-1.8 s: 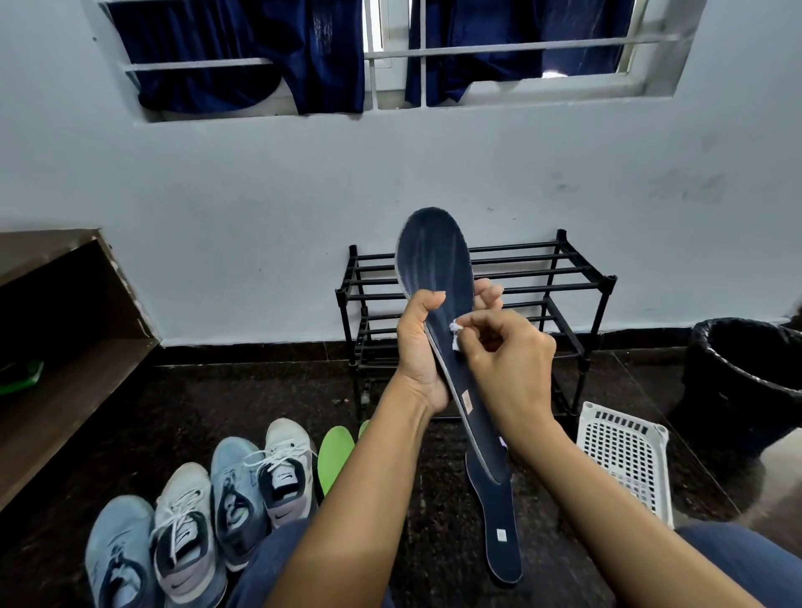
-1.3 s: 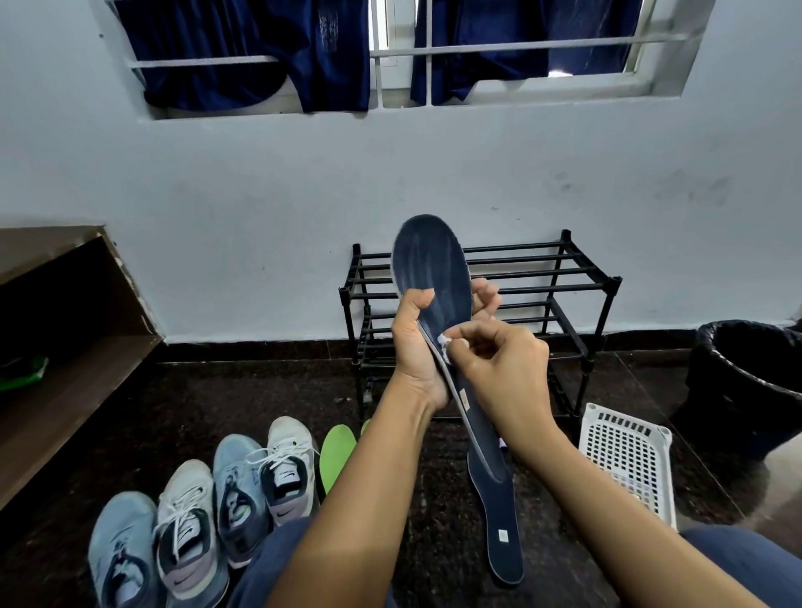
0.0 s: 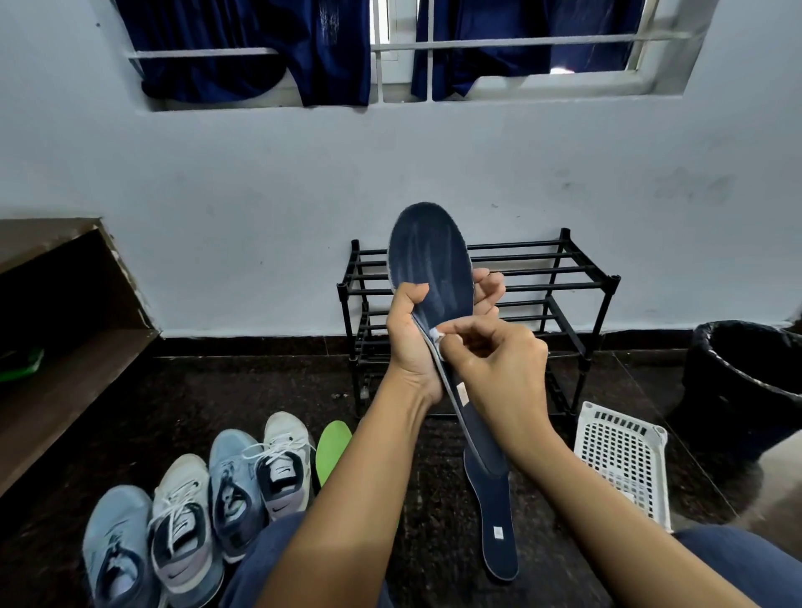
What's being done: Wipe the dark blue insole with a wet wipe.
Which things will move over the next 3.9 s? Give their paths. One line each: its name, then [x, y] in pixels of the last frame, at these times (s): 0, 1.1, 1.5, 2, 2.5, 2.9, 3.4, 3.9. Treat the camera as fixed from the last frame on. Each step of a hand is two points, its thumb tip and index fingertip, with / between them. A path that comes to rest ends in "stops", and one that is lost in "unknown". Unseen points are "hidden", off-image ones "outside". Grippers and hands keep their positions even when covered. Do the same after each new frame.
dark blue insole: [447, 336] [442, 345] [454, 346] [457, 343] [449, 341] [437, 338] [436, 332] [427, 331]
crumpled white wet wipe: [436, 336] [432, 340] [453, 330] [457, 320] [443, 339] [428, 346] [444, 344] [449, 347]
left hand: [437, 283]/[492, 277] [434, 294]/[484, 285] [443, 298]/[496, 287] [448, 301]/[497, 283] [440, 289]/[482, 281] [415, 269]/[473, 272] [408, 281]/[468, 271] [380, 253]/[437, 246]
right hand: [445, 338]/[437, 328] [439, 345]/[429, 333] [456, 333]/[449, 322] [465, 317]/[460, 310] [451, 339]/[442, 331] [440, 345]/[428, 339] [453, 339]/[440, 338] [449, 340]/[445, 341]

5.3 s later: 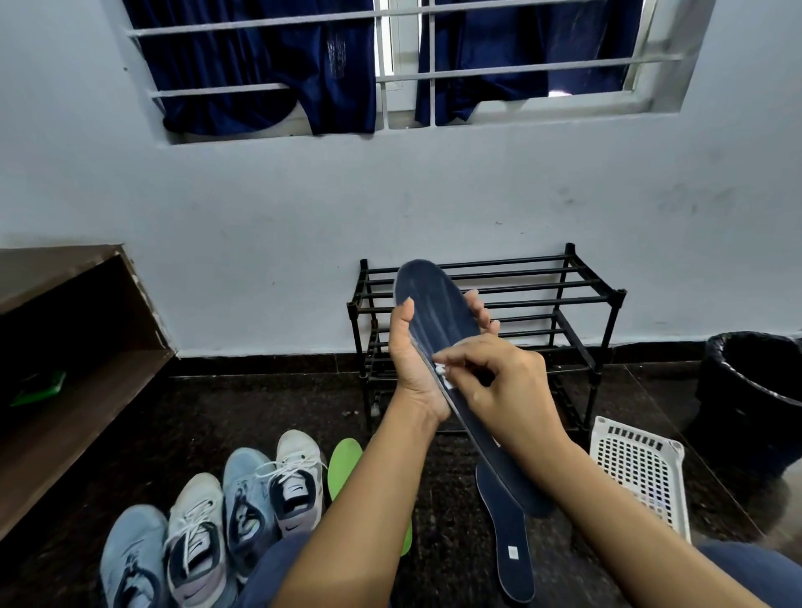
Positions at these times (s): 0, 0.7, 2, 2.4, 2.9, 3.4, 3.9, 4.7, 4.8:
dark blue insole: [469, 384] [470, 392] [447, 389] [449, 377] [443, 374] [464, 384] [440, 377] [467, 399] [460, 395]
crumpled white wet wipe: [444, 372] [440, 369] [428, 393] [478, 343] [425, 380] [438, 375] [413, 387] [436, 354] [428, 357]
left hand: [426, 294]/[480, 299] [418, 298]/[485, 307] [401, 292]/[466, 301] [403, 282]/[472, 294] [385, 280]/[461, 287] [415, 287]/[487, 305] [393, 280]/[464, 292] [441, 299]/[498, 320] [432, 292]/[491, 316]
right hand: [451, 369]/[438, 355] [448, 365]/[436, 355] [434, 388]/[424, 379] [475, 347]/[467, 327] [438, 391]/[425, 375] [441, 375]/[435, 365] [421, 384]/[414, 376] [440, 352]/[434, 345] [433, 359]/[428, 348]

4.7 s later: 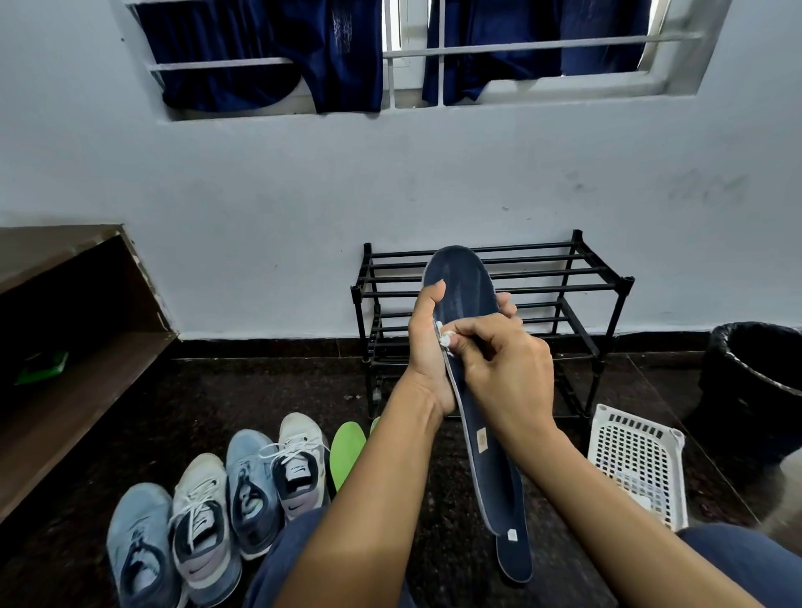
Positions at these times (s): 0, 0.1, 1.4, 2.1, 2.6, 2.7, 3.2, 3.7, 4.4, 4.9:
dark blue insole: [475, 382] [468, 378] [457, 371] [487, 398] [470, 381] [481, 384] [475, 396] [453, 384] [470, 389] [456, 368]
crumpled white wet wipe: [445, 337] [437, 339] [428, 373] [451, 328] [438, 366] [448, 358] [448, 331] [430, 380] [429, 356] [453, 368]
left hand: [451, 281]/[508, 304] [442, 274]/[501, 300] [431, 276]/[489, 282] [467, 293]/[515, 314] [439, 275]/[490, 290] [461, 276]/[503, 298] [459, 288]/[500, 311] [431, 277]/[482, 296] [437, 280]/[492, 297] [412, 262]/[475, 276]
right hand: [449, 335]/[443, 327] [441, 342]/[437, 330] [431, 369]/[424, 363] [451, 325]/[449, 319] [441, 363]/[437, 359] [451, 355]/[445, 349] [452, 327]/[444, 318] [437, 375]/[431, 372] [437, 351]/[431, 348] [452, 366]/[455, 366]

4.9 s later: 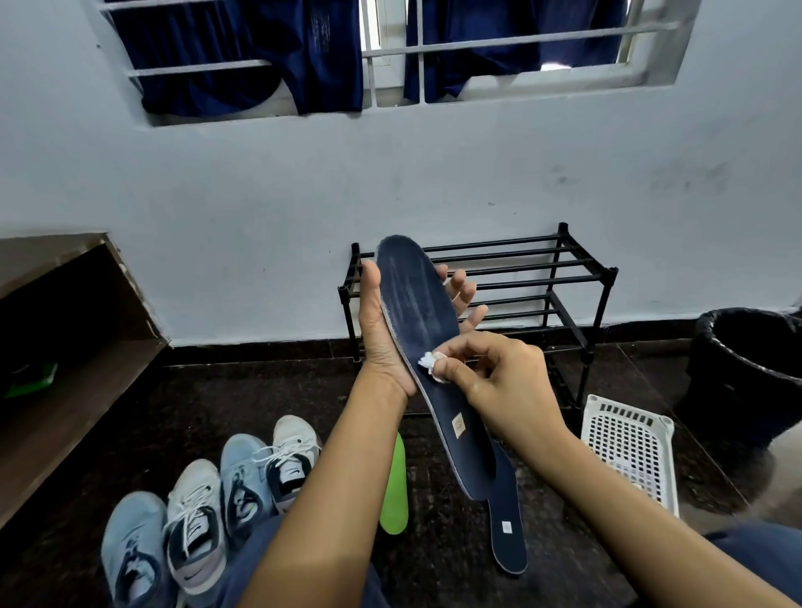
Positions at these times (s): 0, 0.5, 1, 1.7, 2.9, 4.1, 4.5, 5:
dark blue insole: [435, 364] [462, 366] [447, 370] [447, 379] [435, 386] [464, 401] [466, 405] [440, 398]
crumpled white wet wipe: [432, 364] [451, 327] [432, 358] [426, 333] [416, 351] [442, 342] [447, 321] [426, 354]
left hand: [386, 260]/[452, 272] [431, 275]/[466, 284] [407, 276]/[450, 280] [408, 270]/[462, 276] [414, 270]/[451, 265] [436, 281]/[476, 287] [436, 285]/[475, 293] [414, 272]/[446, 264]
right hand: [431, 362]/[434, 361] [452, 323]/[456, 325] [433, 358]/[435, 357] [428, 332]/[431, 332] [413, 362]/[419, 354] [439, 340]/[447, 347] [447, 320]/[454, 329] [426, 347]/[435, 358]

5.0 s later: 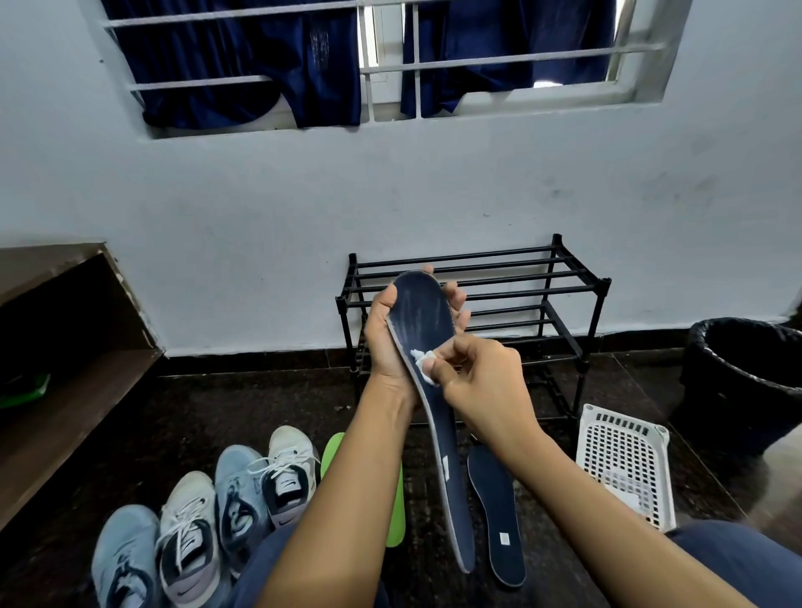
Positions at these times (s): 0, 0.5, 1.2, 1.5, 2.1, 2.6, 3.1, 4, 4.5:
dark blue insole: [437, 407] [456, 427] [450, 421] [475, 437] [475, 426] [469, 441] [450, 438] [462, 444] [446, 430]
crumpled white wet wipe: [424, 364] [437, 341] [431, 348] [455, 319] [443, 351] [448, 329] [428, 369] [437, 331] [420, 359]
left hand: [411, 284]/[443, 275] [424, 294]/[454, 291] [412, 282]/[431, 289] [440, 296]/[474, 282] [422, 296]/[444, 300] [439, 300]/[458, 307] [402, 294]/[421, 298] [421, 304]/[442, 300] [408, 290]/[430, 289]
right hand: [423, 357]/[432, 368] [435, 338]/[445, 346] [430, 345]/[434, 351] [456, 317]/[461, 317] [444, 351]/[448, 349] [456, 331]/[461, 329] [431, 369]/[434, 374] [445, 330]/[447, 330] [420, 359]/[425, 363]

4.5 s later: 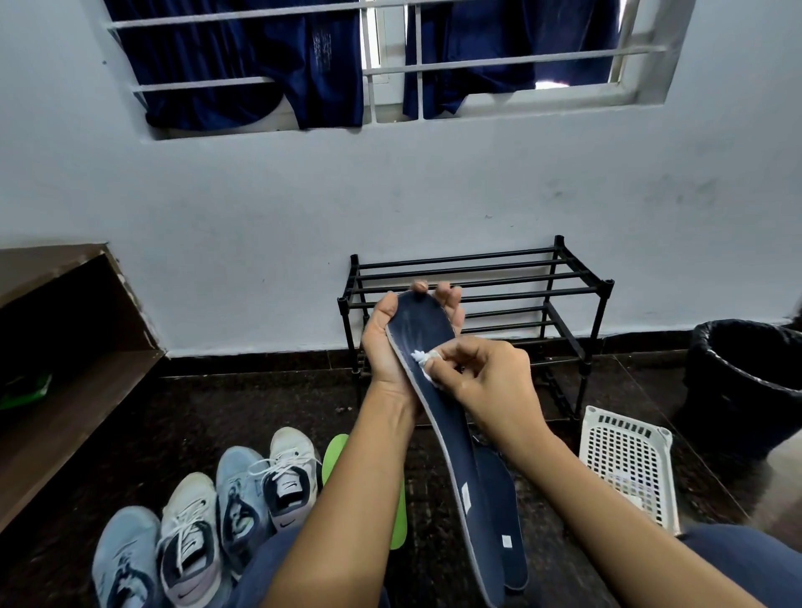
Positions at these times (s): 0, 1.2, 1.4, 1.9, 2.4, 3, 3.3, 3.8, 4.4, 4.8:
dark blue insole: [450, 432] [456, 438] [473, 447] [459, 455] [470, 450] [476, 456] [464, 446] [482, 459] [452, 450] [474, 457]
crumpled white wet wipe: [424, 361] [425, 365] [438, 352] [424, 363] [439, 355] [435, 360] [426, 378] [444, 335] [413, 383] [436, 347]
left hand: [412, 291]/[434, 290] [414, 298]/[436, 297] [434, 305]/[450, 307] [436, 310]/[443, 309] [435, 302]/[451, 306] [436, 302]/[451, 309] [422, 294]/[438, 301] [448, 302]/[469, 309] [397, 298]/[421, 298] [433, 303]/[459, 310]
right hand: [424, 361]/[428, 365] [427, 366]/[429, 366] [440, 352]/[442, 348] [429, 369]/[429, 366] [439, 357]/[441, 354] [436, 367]/[434, 363] [428, 381]/[428, 379] [447, 336]/[447, 332] [415, 386]/[413, 384] [438, 347]/[438, 344]

